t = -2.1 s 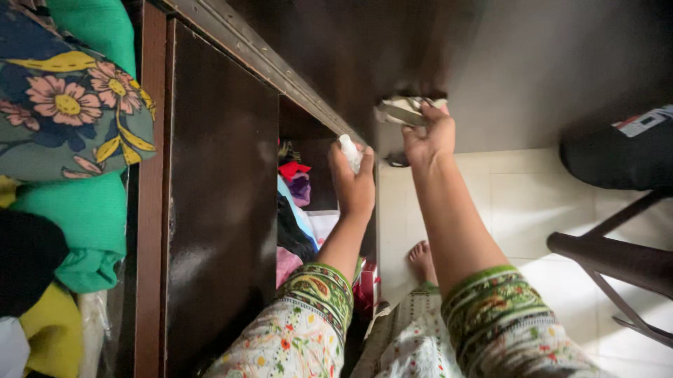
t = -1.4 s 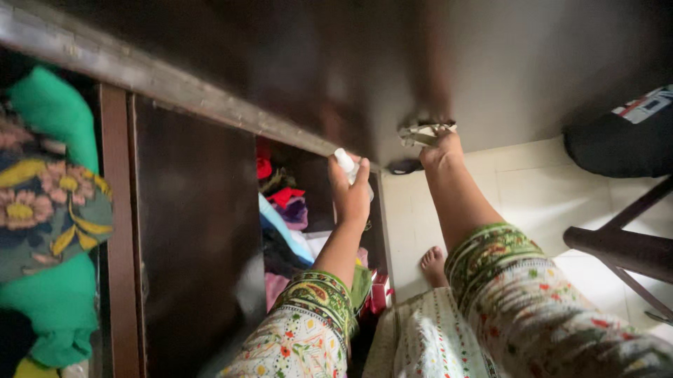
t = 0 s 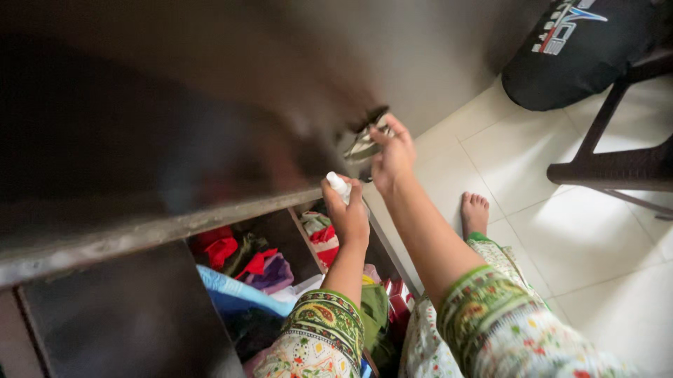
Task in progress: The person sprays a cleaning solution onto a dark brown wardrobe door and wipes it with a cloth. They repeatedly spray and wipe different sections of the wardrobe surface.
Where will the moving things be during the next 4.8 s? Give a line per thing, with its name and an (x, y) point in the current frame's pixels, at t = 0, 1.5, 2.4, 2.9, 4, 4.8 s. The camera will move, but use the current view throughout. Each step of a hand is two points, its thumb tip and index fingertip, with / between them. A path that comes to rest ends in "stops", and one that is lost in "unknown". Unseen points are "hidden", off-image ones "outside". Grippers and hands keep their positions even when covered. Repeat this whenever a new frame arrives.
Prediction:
small clear spray bottle with white nozzle: (341, 188) (381, 158) (379, 153) (384, 155) (388, 147) (397, 188)
olive and cream patterned cloth: (367, 140) (436, 106) (436, 108) (445, 89) outside (513, 65)
left hand: (357, 181)/(347, 181) (398, 155)/(388, 153) (396, 147)/(386, 146) (398, 150)/(388, 148) (405, 139)/(393, 139) (411, 169)/(376, 137)
right hand: (380, 131)/(389, 117) (453, 94)/(462, 82) (450, 98)/(460, 85) (447, 85)/(462, 68) outside (518, 53)/(516, 16)

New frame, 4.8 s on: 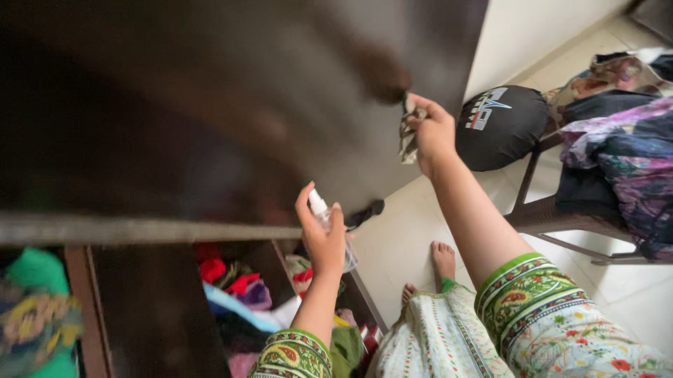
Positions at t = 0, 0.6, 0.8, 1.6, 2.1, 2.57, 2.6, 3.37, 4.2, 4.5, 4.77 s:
small clear spray bottle with white nozzle: (327, 222) (293, 261) (282, 280) (289, 302) (282, 304) (275, 278) (274, 275) (284, 266) (298, 261) (303, 257) (304, 257)
olive and cream patterned cloth: (409, 131) (311, 224) (298, 230) (297, 238) (325, 249) (291, 218) (288, 214) (296, 208) (341, 202) (314, 214) (325, 206)
left hand: (336, 208)/(310, 186) (304, 252)/(280, 231) (291, 260)/(263, 245) (283, 282)/(263, 257) (283, 287)/(256, 282) (283, 265)/(277, 269) (283, 263)/(277, 267) (291, 258)/(286, 259) (304, 254)/(300, 253) (311, 250)/(306, 249) (312, 251)/(306, 250)
right hand: (410, 123)/(406, 100) (317, 214)/(296, 203) (304, 221)/(282, 209) (304, 230)/(285, 218) (327, 236)/(320, 229) (298, 206)/(294, 200) (297, 204)/(295, 199) (311, 202)/(310, 195) (354, 192)/(359, 185) (326, 205)/(331, 195) (333, 199)/(337, 188)

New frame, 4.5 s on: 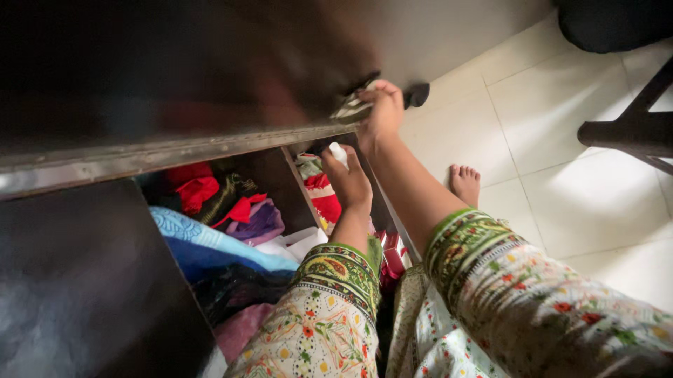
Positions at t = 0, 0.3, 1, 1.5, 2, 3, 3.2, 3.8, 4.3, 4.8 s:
small clear spray bottle with white nozzle: (340, 156) (340, 157) (347, 150) (351, 150) (362, 142) (386, 140) (414, 143) (434, 137) stops
olive and cream patterned cloth: (355, 105) (366, 100) (377, 100) (400, 87) (409, 91) (448, 90) (439, 113) (474, 77) (455, 103) (489, 56)
left hand: (349, 149)/(344, 148) (351, 151)/(343, 149) (357, 143)/(349, 142) (361, 142)/(357, 142) (373, 136)/(368, 136) (399, 139)/(391, 136) (428, 143)/(420, 140) (448, 139)/(439, 129) stops
right hand: (373, 94)/(380, 81) (378, 91)/(385, 78) (389, 93)/(402, 77) (412, 77)/(421, 64) (420, 84)/(435, 69) (457, 82)/(473, 65) (447, 101)/(460, 86) (487, 69)/(502, 52) (465, 94)/(477, 79) (500, 46)/(520, 27)

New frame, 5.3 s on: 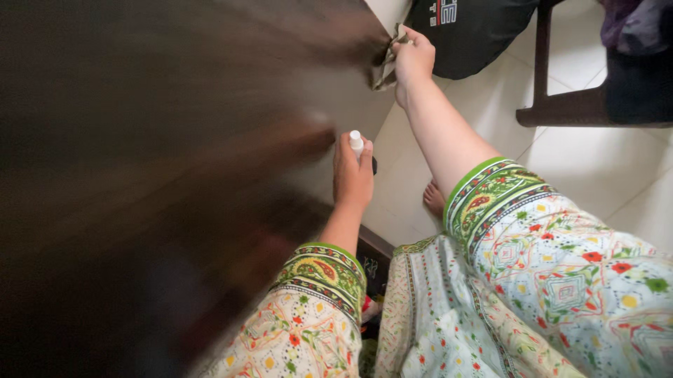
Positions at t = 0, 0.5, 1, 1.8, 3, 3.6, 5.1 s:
small clear spray bottle with white nozzle: (356, 146) (396, 66) (437, 21) (445, 9) outside (471, 1) (423, 8)
olive and cream patterned cloth: (388, 63) outside outside outside (484, 11) (479, 5) outside
left hand: (368, 144)/(360, 140) (415, 52)/(401, 55) (460, 3)/(440, 11) outside outside outside outside
right hand: (395, 47)/(396, 27) outside outside outside outside outside outside

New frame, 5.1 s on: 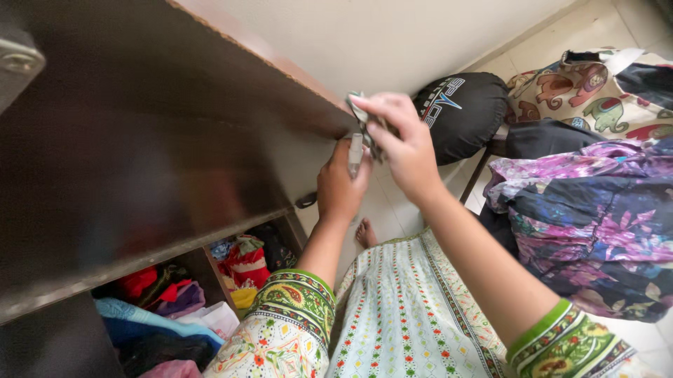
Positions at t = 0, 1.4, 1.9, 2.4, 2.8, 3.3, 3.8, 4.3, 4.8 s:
small clear spray bottle with white nozzle: (354, 165) (333, 163) (324, 167) (333, 165) (344, 148) (337, 120) (335, 100) (342, 90) (314, 74)
olive and cream patterned cloth: (366, 122) (336, 108) (349, 109) (367, 130) (352, 47) (391, 58) outside outside outside
left hand: (369, 150)/(358, 142) (349, 151)/(337, 140) (340, 151)/(330, 142) (352, 145)/(335, 134) (365, 125)/(350, 116) (359, 83)/(345, 80) (353, 57)/(337, 51) (368, 38)/(357, 45) outside/(326, 6)
right hand: (377, 134)/(364, 109) (353, 128)/(336, 97) (343, 93)/(317, 72) (360, 109)/(333, 80) (347, 34)/outside (378, 26)/outside outside unknown

